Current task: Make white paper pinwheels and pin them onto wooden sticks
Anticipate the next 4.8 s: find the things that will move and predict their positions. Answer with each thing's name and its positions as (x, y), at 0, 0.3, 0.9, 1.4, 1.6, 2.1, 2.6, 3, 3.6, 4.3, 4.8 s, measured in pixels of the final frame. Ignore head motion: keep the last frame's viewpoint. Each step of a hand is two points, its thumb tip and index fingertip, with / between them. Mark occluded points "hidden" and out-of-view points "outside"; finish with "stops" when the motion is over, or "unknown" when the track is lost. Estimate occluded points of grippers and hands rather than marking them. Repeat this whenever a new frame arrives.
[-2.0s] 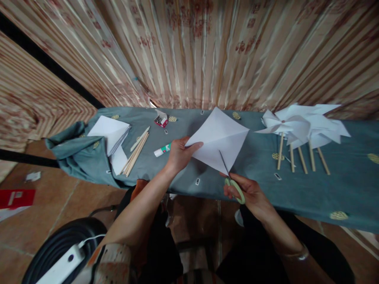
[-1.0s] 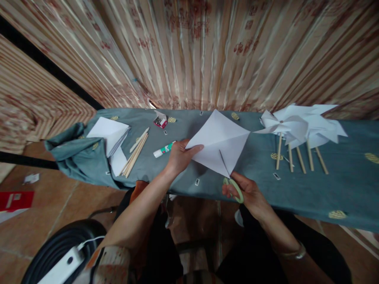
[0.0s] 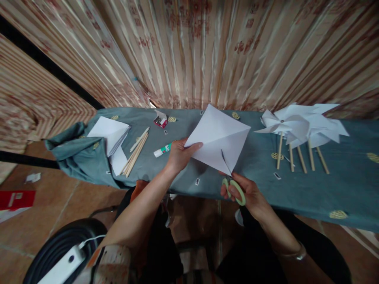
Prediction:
white creased paper square: (218, 138) (221, 141) (221, 142) (219, 142) (219, 142) (204, 138) (221, 170) (237, 142) (219, 139) (206, 125) (210, 126)
scissors with pale green handles: (230, 177) (231, 178) (230, 177) (229, 176) (229, 176) (253, 168) (251, 161) (271, 148) (247, 150) (218, 179) (218, 177)
left hand: (205, 144)/(201, 146) (207, 147)/(203, 148) (207, 147)/(203, 149) (206, 147)/(203, 148) (206, 147)/(203, 149) (192, 144)/(188, 146) (209, 162)/(206, 162) (215, 160)/(218, 151) (222, 156)/(217, 149) (211, 142)/(208, 136) (213, 144)/(210, 142)
right hand: (225, 185)/(220, 184) (224, 186)/(223, 185) (223, 185)/(220, 181) (221, 184)/(222, 181) (221, 185)/(221, 180) (242, 178)/(244, 164) (238, 171)/(242, 153) (249, 154)/(256, 145) (230, 155)/(235, 149) (210, 188)/(205, 180) (211, 186)/(206, 177)

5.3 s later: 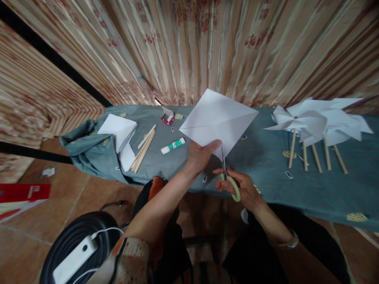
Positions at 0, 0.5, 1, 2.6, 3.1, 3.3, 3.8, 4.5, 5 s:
white creased paper square: (218, 122) (217, 122) (216, 121) hidden (218, 126) (218, 126) (222, 128) (225, 131) (225, 133)
right hand: (219, 182)/(213, 174) (218, 182)/(213, 174) (216, 182)/(213, 173) (217, 181)/(214, 172) (218, 180)/(215, 172) (218, 180)/(215, 172) (219, 178)/(216, 172) (219, 178)/(220, 177) (220, 177)/(222, 178)

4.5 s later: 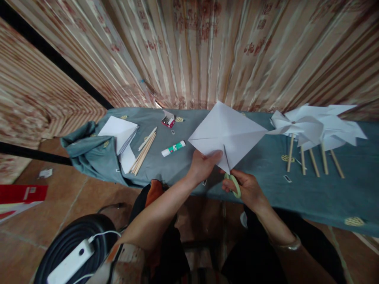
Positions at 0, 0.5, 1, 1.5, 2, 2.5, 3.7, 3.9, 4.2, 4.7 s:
white creased paper square: (226, 135) (225, 137) (226, 137) (225, 137) (210, 130) (238, 170) (218, 131) (216, 126) (216, 128) (216, 130)
scissors with pale green handles: (230, 174) (231, 174) (231, 173) (231, 172) (241, 182) (275, 164) (242, 175) (231, 182) (230, 179) (228, 178)
left hand: (225, 151)/(218, 155) (227, 152)/(219, 157) (227, 152)/(219, 158) (227, 152)/(220, 156) (211, 146)/(207, 146) (226, 175)/(222, 171) (208, 132)/(207, 131) (201, 130)/(204, 127) (201, 133)/(205, 129) (202, 135)/(204, 132)
right hand: (220, 181)/(220, 180) (220, 181)/(222, 181) (220, 181)/(223, 182) (220, 179)/(223, 183) (236, 193)/(230, 186) (260, 173)/(257, 166) (238, 180)/(229, 172) (225, 190)/(217, 182) (224, 185)/(216, 181) (221, 186)/(214, 180)

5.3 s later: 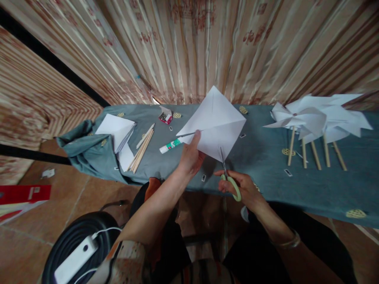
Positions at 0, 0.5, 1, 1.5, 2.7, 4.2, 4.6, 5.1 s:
white creased paper square: (214, 125) (213, 125) (215, 128) (214, 127) (223, 135) stops
left hand: (199, 131)/(203, 128) (198, 131)/(201, 127) (200, 132)/(203, 129) (199, 132)/(202, 130) (207, 137)/(209, 138) stops

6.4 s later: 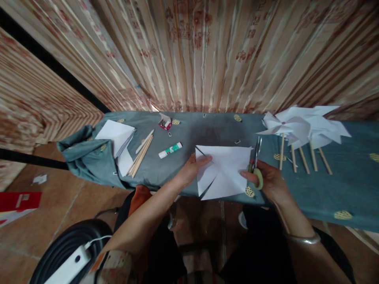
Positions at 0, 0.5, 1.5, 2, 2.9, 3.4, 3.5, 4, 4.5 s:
white creased paper square: (222, 170) (224, 154) (208, 136) (211, 137) (209, 138) (211, 140) (211, 140) (214, 142) (216, 144)
scissors with pale green handles: (256, 163) (256, 156) (228, 182) (229, 180) stops
left hand: (215, 156)/(213, 158) (225, 161)/(223, 151) (205, 145)/(202, 139) (207, 148)/(205, 143) (206, 147)/(202, 144) (208, 150)/(205, 146) (207, 150)/(204, 147) (210, 153)/(206, 148) (211, 155)/(209, 150)
right hand: (239, 172)/(242, 164) (238, 160)/(245, 155) (221, 189)/(217, 186) (221, 188)/(217, 184) stops

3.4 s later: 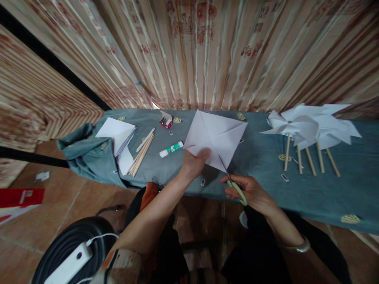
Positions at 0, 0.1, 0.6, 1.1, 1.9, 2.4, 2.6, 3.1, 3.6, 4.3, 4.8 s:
white creased paper square: (214, 139) (214, 139) (216, 141) (219, 143) (221, 145) (222, 145) (222, 145) (222, 146) (209, 147) (219, 163) (217, 163)
scissors with pale green handles: (231, 181) (231, 181) (232, 180) (232, 180) (233, 179) (232, 178) (232, 178) (232, 179) (255, 168) (257, 161) (265, 164)
left hand: (210, 149)/(207, 146) (209, 149)/(206, 146) (213, 152)/(208, 147) (213, 154)/(211, 150) (215, 157)/(213, 153) (216, 157)/(213, 153) (217, 157)/(213, 153) (216, 157)/(213, 153) (209, 155)/(204, 145) (204, 172)/(210, 161) (206, 183)/(210, 173)
right hand: (222, 191)/(220, 184) (222, 192)/(220, 184) (221, 189)/(220, 183) (222, 190)/(218, 182) (222, 188)/(222, 185) (221, 188)/(222, 185) (221, 187)/(222, 185) (220, 187)/(223, 188) (248, 178)/(255, 167) (252, 168)/(249, 159) (236, 161)/(231, 153)

